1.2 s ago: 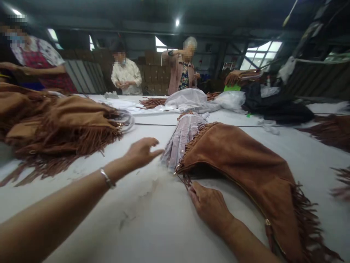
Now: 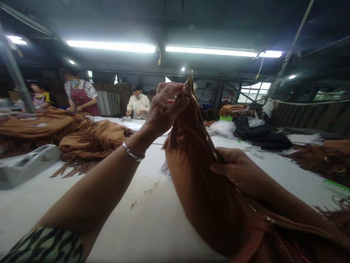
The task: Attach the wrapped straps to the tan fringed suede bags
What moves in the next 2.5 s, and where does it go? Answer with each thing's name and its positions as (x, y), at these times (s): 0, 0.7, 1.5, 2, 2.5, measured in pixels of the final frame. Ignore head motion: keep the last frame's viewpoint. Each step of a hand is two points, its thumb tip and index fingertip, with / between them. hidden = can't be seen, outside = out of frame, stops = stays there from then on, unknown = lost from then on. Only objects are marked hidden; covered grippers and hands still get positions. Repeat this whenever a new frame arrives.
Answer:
tan fringed suede bag: (213, 191) (148, 223) (140, 190) (136, 191) (136, 191)
plastic-wrapped strap: hidden hidden (212, 158) (194, 210) (198, 225)
left hand: (189, 102)/(186, 93) (191, 185)/(188, 185) (194, 184)/(191, 183) (185, 159)/(190, 164) (198, 168)/(200, 171)

